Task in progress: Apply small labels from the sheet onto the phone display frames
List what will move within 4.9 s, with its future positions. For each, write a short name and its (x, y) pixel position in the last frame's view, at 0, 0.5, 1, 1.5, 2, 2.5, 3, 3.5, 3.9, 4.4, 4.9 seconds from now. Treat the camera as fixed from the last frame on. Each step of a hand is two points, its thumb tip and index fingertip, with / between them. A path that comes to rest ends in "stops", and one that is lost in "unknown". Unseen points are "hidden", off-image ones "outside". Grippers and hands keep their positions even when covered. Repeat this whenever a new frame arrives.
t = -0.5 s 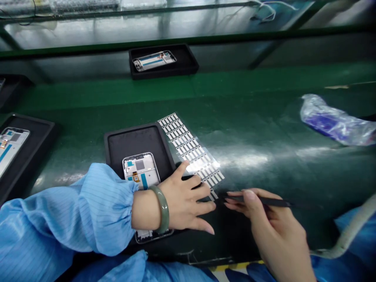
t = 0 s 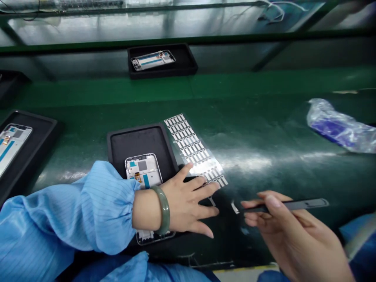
black tweezers: (285, 206) (243, 180) (200, 154) (162, 138) (156, 139) (156, 139) (157, 140) (158, 140) (168, 137) (160, 141) (159, 142)
sheet of small labels: (194, 153) (175, 134) stops
phone display frame: (147, 188) (147, 188) (144, 197) (146, 193) stops
small label: (234, 207) (170, 181) (157, 170) (139, 155) (132, 157) (132, 156) (132, 156) hidden hidden hidden hidden
left hand: (216, 236)/(219, 208) (166, 189)/(165, 192) (143, 181)/(139, 177) (137, 177)/(133, 164) (139, 177)/(133, 164) (139, 178)/(133, 164) (139, 177)/(133, 164) (137, 175)/(137, 163) stops

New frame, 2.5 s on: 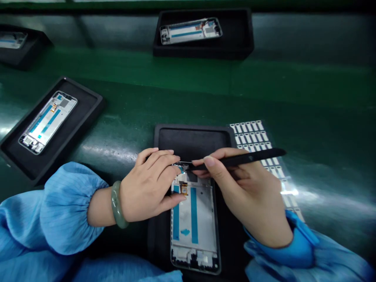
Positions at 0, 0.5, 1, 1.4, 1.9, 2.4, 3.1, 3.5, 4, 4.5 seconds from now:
black tweezers: (238, 160) (237, 160) (237, 160) (265, 164) (244, 166) (242, 166) (226, 168) (238, 167) (243, 166) (239, 169)
left hand: (188, 196)/(181, 174) (190, 196)/(180, 173) (186, 192)/(186, 174) (186, 190)/(187, 173) (187, 191)/(186, 171) (187, 191)/(186, 170) (182, 191)/(186, 173) (183, 190)/(188, 171) (186, 191)/(188, 170) (186, 191)/(188, 169)
right hand: (206, 156)/(206, 160) (205, 156)/(206, 159) (203, 158)/(206, 159) (214, 158)/(218, 152) (203, 162)/(208, 156) (200, 163)/(202, 158) (200, 166)/(199, 160) (201, 165)/(203, 158) (203, 164)/(205, 157) (200, 164)/(202, 159)

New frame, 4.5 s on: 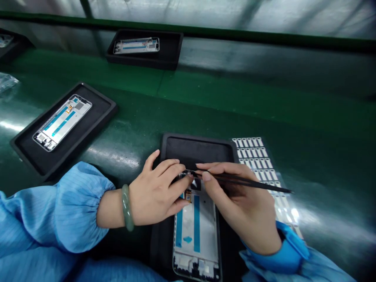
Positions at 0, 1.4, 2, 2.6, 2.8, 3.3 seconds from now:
black tweezers: (241, 182) (240, 182) (234, 181) (241, 178) (238, 177) (236, 166)
phone display frame: (196, 226) (185, 224) (184, 223) (185, 221) stops
right hand: (204, 174)/(207, 170) (203, 173)/(205, 169) (199, 172)/(199, 169) (201, 171)/(204, 166) (200, 172)/(202, 166) (199, 167)/(200, 163)

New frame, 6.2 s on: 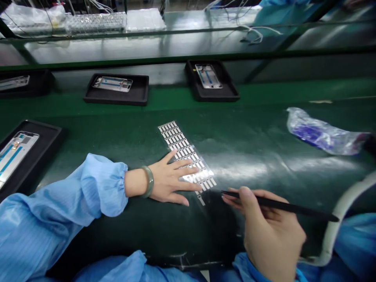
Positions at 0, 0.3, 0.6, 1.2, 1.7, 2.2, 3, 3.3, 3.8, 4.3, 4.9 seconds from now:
black tweezers: (277, 205) (253, 208) (220, 217) (279, 214) (246, 195) (266, 192) (268, 205) (231, 183) (175, 148) (159, 146) (155, 152)
sheet of small labels: (185, 156) (186, 158) (179, 159) (177, 159) (178, 158) (194, 161) stops
black foam tray: (212, 81) (212, 81) (212, 81) (212, 81) (212, 81) (212, 81) (170, 93) (154, 151) (149, 187) (159, 191) (159, 191)
phone display frame: (208, 76) (208, 76) (208, 76) (208, 76) (208, 76) (208, 76) (162, 85) (133, 139) (93, 181) (102, 169) (101, 167)
small label: (201, 200) (201, 200) (201, 200) (203, 199) (206, 198) (245, 184) (221, 189) (189, 175) (138, 152) (126, 150) (121, 151)
left hand: (188, 203)/(199, 186) (195, 210)/(204, 193) (198, 215)/(206, 193) (198, 221)/(211, 204) (205, 229)/(212, 210) (207, 166)/(214, 153) (156, 117)/(159, 114) (131, 194)/(134, 189) (123, 175)/(126, 166) (129, 165)/(125, 165) (131, 166)/(127, 161)
right hand: (241, 189)/(247, 191) (231, 198)/(232, 197) (209, 208)/(211, 210) (255, 199)/(241, 202) (220, 188)/(225, 191) (276, 182)/(266, 188) (255, 193)/(250, 195) unknown

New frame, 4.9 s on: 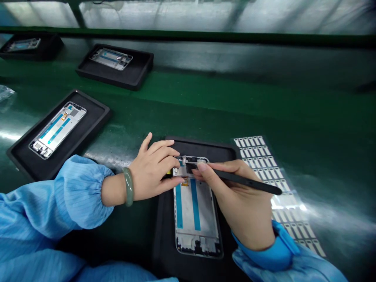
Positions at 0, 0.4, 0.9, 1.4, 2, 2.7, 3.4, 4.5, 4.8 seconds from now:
black tweezers: (235, 178) (235, 179) (293, 182) (244, 165) (242, 166) (243, 166) (249, 168) (243, 167) (241, 167)
phone display frame: (197, 206) (198, 206) (193, 216) (196, 200) (196, 199) (196, 200) (196, 196) stops
left hand: (183, 177)/(178, 169) (183, 177)/(184, 167) (181, 177)/(189, 173) (183, 179)/(193, 173) (184, 179)/(193, 173) (185, 180)/(191, 176) stops
right hand: (199, 165)/(207, 169) (199, 167)/(205, 169) (229, 161)/(238, 154) (211, 161)/(217, 160) (208, 162)/(214, 161) (206, 163)/(212, 161) (209, 165)/(216, 162) (205, 163)/(209, 162) (204, 164)/(209, 162)

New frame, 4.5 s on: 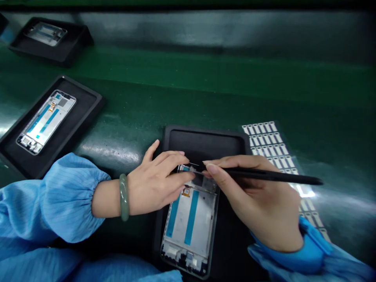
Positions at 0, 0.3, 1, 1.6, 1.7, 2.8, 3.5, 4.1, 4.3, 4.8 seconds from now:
black tweezers: (258, 174) (255, 174) (262, 176) (257, 177) (267, 177) (256, 170) (258, 170) (259, 167) stops
right hand: (209, 165)/(215, 163) (208, 165)/(215, 163) (213, 165)/(225, 161) (207, 167)/(215, 163) (209, 166)/(217, 163) (204, 164)/(212, 158) stops

